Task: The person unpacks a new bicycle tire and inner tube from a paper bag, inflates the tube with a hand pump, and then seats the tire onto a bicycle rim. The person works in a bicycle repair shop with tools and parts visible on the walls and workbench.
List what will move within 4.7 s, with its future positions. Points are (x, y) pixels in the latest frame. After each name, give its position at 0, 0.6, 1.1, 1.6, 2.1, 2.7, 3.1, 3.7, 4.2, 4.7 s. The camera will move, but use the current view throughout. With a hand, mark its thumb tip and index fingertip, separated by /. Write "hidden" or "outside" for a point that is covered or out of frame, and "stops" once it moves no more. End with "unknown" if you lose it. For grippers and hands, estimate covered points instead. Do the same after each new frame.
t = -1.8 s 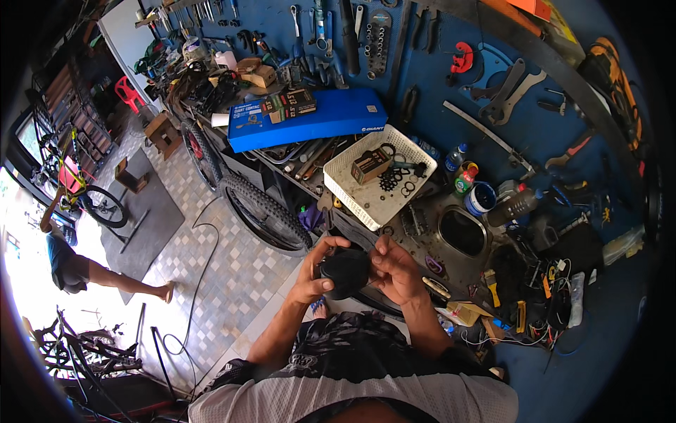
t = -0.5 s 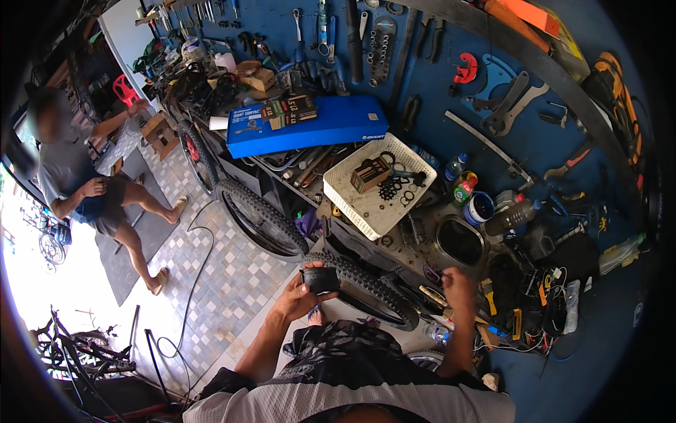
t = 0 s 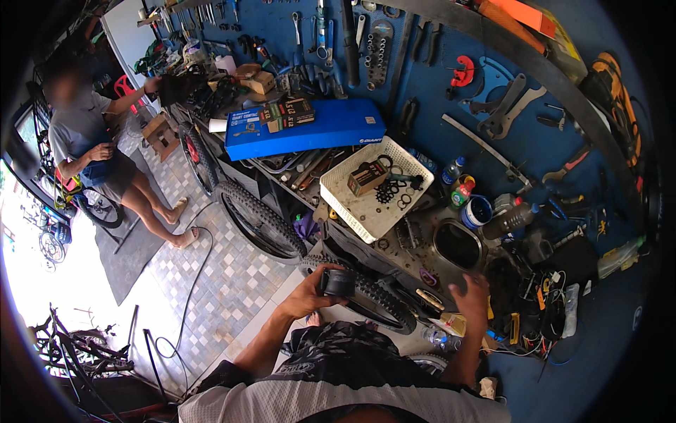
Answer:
black bicycle inner tube: (337, 282) (340, 283) (334, 252) (339, 251) (201, 258) (225, 291) (243, 288) (264, 292) (234, 344) (213, 337)
left hand: (342, 303)/(344, 271) (335, 301)/(328, 274) (273, 237)/(276, 235) (237, 233)/(245, 233) (165, 236)/(178, 234) (240, 291)/(223, 281) (230, 303)/(222, 288) (242, 275)/(231, 271) (78, 253)/(76, 242) (65, 252)/(68, 234)
right hand: (449, 289)/(466, 277) (342, 308)/(348, 267) (389, 263)/(385, 230) (449, 249)/(444, 224) (460, 258)/(454, 250) (233, 319)/(229, 282) (251, 280)/(253, 275) (266, 321)/(259, 315) (387, 380)/(386, 373) (380, 362)/(392, 354)

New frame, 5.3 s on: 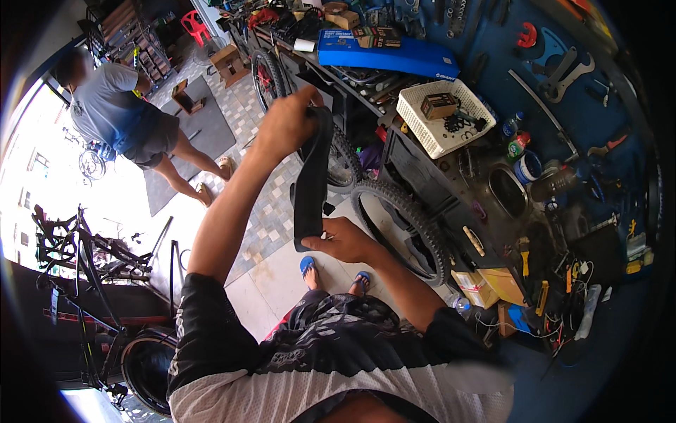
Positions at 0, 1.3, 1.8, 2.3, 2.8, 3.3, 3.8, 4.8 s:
black bicycle inner tube: (311, 185) (336, 208) (336, 202) (360, 215) (352, 215) (359, 213) (353, 216) (354, 221)
left hand: (317, 125)/(317, 109) (350, 205)/(345, 222) (350, 204)/(345, 221) (354, 207)/(349, 224) (356, 216)/(348, 234) unknown
right hand: (305, 240)/(303, 231) (365, 209)/(368, 216) (368, 208)/(367, 219) (458, 188)/(459, 188) (438, 194)/(443, 203) (384, 222)/(386, 232) (375, 228)/(378, 224) (381, 240)/(382, 231)

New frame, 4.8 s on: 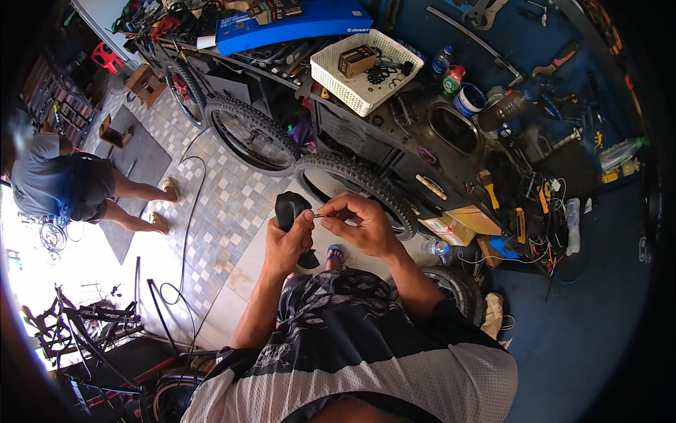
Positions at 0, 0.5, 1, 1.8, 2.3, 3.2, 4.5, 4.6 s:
black bicycle inner tube: (292, 211) (293, 209) (289, 211) (282, 202) (244, 188) (147, 122) (162, 85) (163, 84)
left hand: (308, 211)/(310, 227) (301, 209)/(301, 230) (299, 213)/(300, 230) (300, 196)/(303, 216) (255, 181)/(261, 199) (156, 117)/(159, 128) (160, 60)/(156, 65) (161, 60)/(156, 64)
right hand: (326, 223)/(324, 213) (375, 177)/(376, 162) (411, 143)/(415, 139) (321, 201)/(324, 194) (271, 181)/(276, 179) (159, 112)/(163, 111) (186, 82)/(195, 78) (187, 82)/(196, 78)

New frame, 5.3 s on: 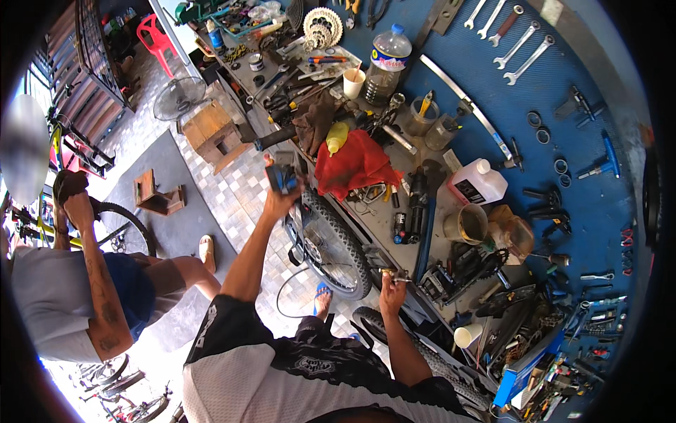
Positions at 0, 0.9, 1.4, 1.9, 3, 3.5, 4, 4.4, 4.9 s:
black bicycle inner tube: (295, 231) (352, 397) outside outside outside outside outside outside outside
blue and gray tire inflator with gauge: (281, 174) (296, 403) outside outside outside outside outside outside outside
black air hose with brass coupler: (279, 294) (308, 345) (329, 367) (324, 385) outside outside outside outside outside
left hand: (303, 188)/(297, 184) (335, 396)/(335, 392) outside outside outside outside outside outside outside/(470, 419)
right hand: (387, 273)/(387, 276) (392, 272)/(396, 270) (389, 307)/(392, 306) (373, 351)/(369, 357) outside outside outside outside (488, 400)/(480, 400)

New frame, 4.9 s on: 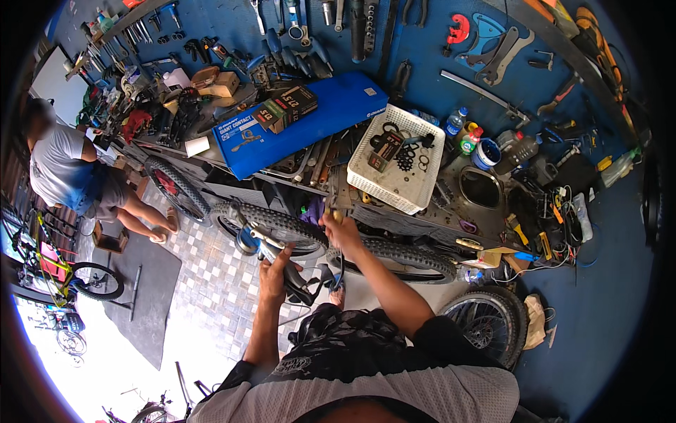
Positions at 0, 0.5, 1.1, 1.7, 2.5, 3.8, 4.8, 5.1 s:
black bicycle inner tube: (312, 286) (309, 285) (387, 327) (371, 417) outside outside (329, 392) (343, 405)
blue and gray tire inflator with gauge: (259, 242) (237, 275) (309, 340) outside outside (366, 387) (367, 375) (365, 369)
black air hose with brass coupler: (290, 319) (255, 356) (321, 396) outside outside outside outside outside
left hand: (287, 249)/(292, 245) (255, 265)/(265, 266) (344, 326)/(327, 303) outside/(314, 417) outside (334, 418)/(315, 408) (305, 390)/(312, 383) (317, 404)/(327, 399)
right hand: (325, 215)/(321, 224) (335, 234)/(337, 237) (401, 302)/(385, 283) (379, 392)/(364, 381) outside/(359, 419) (383, 402)/(366, 396) (378, 391)/(373, 383) (378, 383)/(374, 374)

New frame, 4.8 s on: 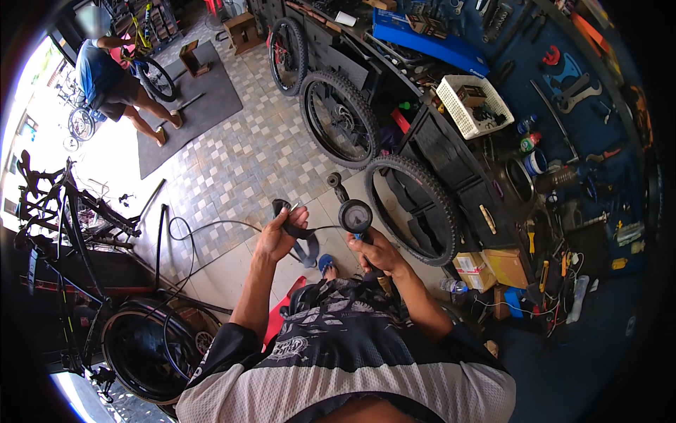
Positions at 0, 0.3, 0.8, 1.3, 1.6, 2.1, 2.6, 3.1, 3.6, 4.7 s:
black bicycle inner tube: (298, 231) (311, 227) (298, 206) (293, 207) (293, 207) (297, 208) (297, 207) (301, 203) (319, 192) (330, 229)
blue and gray tire inflator with gauge: (355, 218) (355, 219) (344, 225) (334, 226) (334, 226) (336, 227) (336, 226) (335, 226) (358, 219) (500, 251)
black air hose with brass coupler: (217, 222) (217, 220) (221, 218) (220, 219) (221, 220) (221, 219) (221, 218) (222, 217) (242, 212) (269, 212)
left hand: (282, 208)/(294, 208) (293, 203)/(306, 206) (310, 194)/(312, 204) (307, 197)/(308, 206) (308, 198)/(307, 206) (312, 199)/(310, 206) (311, 198)/(310, 205) (312, 198)/(308, 205) (322, 198)/(315, 201) (323, 243)/(308, 240)
right hand: (352, 242)/(350, 238) (354, 242)/(355, 235) (352, 247)/(362, 229) (347, 250)/(360, 232) (348, 251)/(359, 236) (350, 252)/(362, 239) (348, 251)/(361, 238) (350, 251)/(361, 239) (362, 245)/(373, 237) (496, 242)/(502, 249)

